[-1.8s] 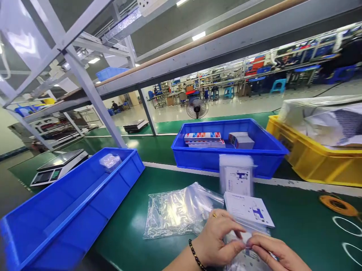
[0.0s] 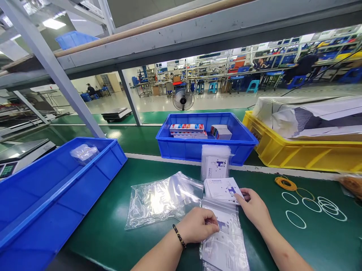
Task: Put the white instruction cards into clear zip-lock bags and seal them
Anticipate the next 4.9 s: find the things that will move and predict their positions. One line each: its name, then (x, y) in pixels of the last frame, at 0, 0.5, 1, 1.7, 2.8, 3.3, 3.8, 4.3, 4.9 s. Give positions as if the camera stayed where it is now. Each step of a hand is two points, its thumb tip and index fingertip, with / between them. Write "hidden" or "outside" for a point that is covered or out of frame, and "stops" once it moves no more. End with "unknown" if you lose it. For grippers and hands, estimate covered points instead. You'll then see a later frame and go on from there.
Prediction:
clear zip-lock bag: (223, 232) (223, 232) (226, 241) (223, 242) (220, 235) (219, 234) hidden hidden hidden
white instruction card: (225, 189) (239, 189) (230, 204) (224, 252) (222, 243) (222, 239) hidden hidden hidden
clear zip-lock bag: hidden hidden hidden hidden (176, 198) (179, 201) (214, 231) (208, 231) (213, 232)
left hand: (218, 230)/(218, 232) (216, 224)/(217, 229) (217, 224)/(218, 225) (220, 219)/(215, 212) (196, 194)/(200, 198) (188, 202)/(189, 202) (212, 234)/(212, 236) (212, 209)/(211, 220) (213, 221)/(209, 228)
right hand: (236, 192)/(238, 192) (254, 188)/(256, 192) (243, 193)/(243, 193) (224, 220)/(223, 226) (226, 210)/(220, 209) (223, 210)/(219, 208) (220, 210)/(213, 208) (215, 220)/(207, 209) (219, 213)/(223, 228)

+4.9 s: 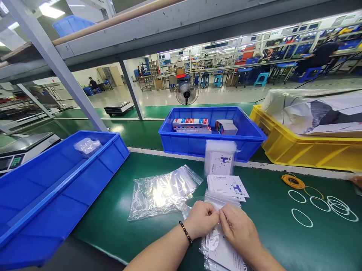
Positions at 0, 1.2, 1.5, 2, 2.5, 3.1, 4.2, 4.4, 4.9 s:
clear zip-lock bag: (215, 227) (223, 229) (223, 230) (224, 240) (224, 238) (222, 237) (223, 226) (224, 228) hidden
white instruction card: (228, 186) (228, 186) (234, 185) (233, 212) (223, 248) (221, 246) (226, 231) (226, 232) hidden
clear zip-lock bag: hidden hidden hidden hidden hidden hidden (170, 190) (182, 188) (213, 219)
left hand: (216, 216)/(211, 223) (213, 215)/(212, 220) (216, 220)/(217, 222) (219, 218)/(219, 221) (224, 215)/(219, 205) (218, 213)/(217, 215) (186, 191)/(191, 193) (196, 190)/(201, 195) (214, 201)/(216, 213)
right hand: (223, 209)/(226, 223) (246, 189)/(247, 185) (248, 186)/(252, 180) (243, 196)/(238, 194) (227, 218)/(230, 228) (223, 212)/(229, 222) (228, 205)/(223, 200) (226, 208)/(221, 211) (224, 215)/(209, 201)

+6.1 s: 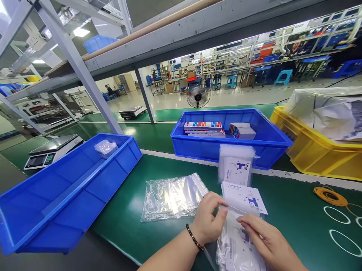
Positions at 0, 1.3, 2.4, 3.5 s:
clear zip-lock bag: (236, 239) (243, 239) (245, 251) (242, 238)
white instruction card: (244, 198) (251, 197) (248, 262) (245, 242)
left hand: (226, 212)/(231, 214) (238, 232)/(241, 238) (244, 225)/(234, 222) (206, 196)/(206, 184)
right hand: (243, 225)/(236, 226) (267, 201)/(269, 195) (247, 225)/(237, 222) (254, 212)/(246, 205)

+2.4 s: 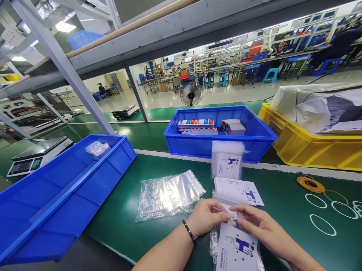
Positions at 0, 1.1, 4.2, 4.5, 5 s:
clear zip-lock bag: (235, 241) (233, 229) hidden hidden hidden
white instruction card: (238, 251) (235, 232) hidden hidden hidden
clear zip-lock bag: hidden (170, 195) (217, 217) (229, 227) (235, 228)
left hand: (234, 217)/(226, 215) (199, 192)/(199, 181) (215, 209)/(224, 219) (217, 204)/(222, 208) (220, 217)/(217, 219)
right hand: (237, 217)/(229, 215) (243, 204)/(237, 197) unknown

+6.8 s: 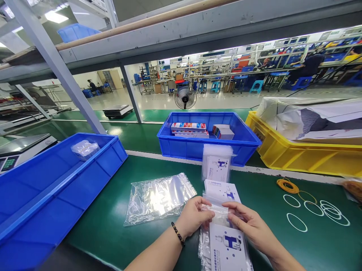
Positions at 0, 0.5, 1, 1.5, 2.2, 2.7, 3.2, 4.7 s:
clear zip-lock bag: (225, 239) (219, 238) (220, 240) (224, 231) (220, 240) outside outside hidden
white instruction card: (227, 248) (218, 248) (220, 252) (227, 235) (225, 248) outside outside hidden
stack of bagged cards: (225, 254) (225, 254) (225, 254) (225, 254) outside outside outside outside
left hand: (219, 213)/(210, 208) (215, 208)/(210, 212) (217, 217)/(215, 220) (200, 194)/(200, 190) outside outside outside (216, 251)/(216, 240)
right hand: (226, 213)/(220, 208) (221, 214)/(226, 224) (217, 216)/(221, 228) (228, 206)/(227, 206) (221, 213)/(218, 208) (219, 237)/(215, 228) outside/(214, 247) (230, 257)/(223, 238)

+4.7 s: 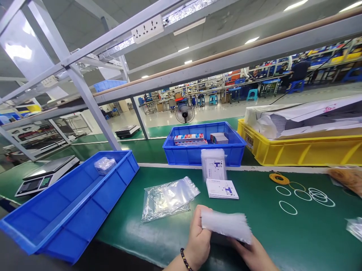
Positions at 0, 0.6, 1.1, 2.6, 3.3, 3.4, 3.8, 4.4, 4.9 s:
stack of bagged cards: (226, 227) (226, 219) (243, 165) (214, 160) (215, 162) (217, 163) stops
stack of white instruction cards: (222, 189) (222, 189) (222, 189) (222, 189) (222, 189) (222, 189) (222, 189) (222, 191) (221, 196)
left hand: (212, 223)/(211, 216) (214, 216)/(213, 211) (210, 179)/(212, 176) (213, 163)/(201, 153) (212, 152)/(200, 150) (210, 152)/(200, 151) (204, 168)/(195, 163) (213, 197)/(203, 181) (211, 202)/(206, 185)
right hand: (227, 233)/(222, 222) (224, 228)/(219, 226) (231, 175)/(229, 173) (218, 166)/(224, 158) (222, 152)/(224, 148) (224, 152)/(224, 149) (238, 160)/(241, 159) (230, 184)/(232, 180) (226, 194)/(225, 190)

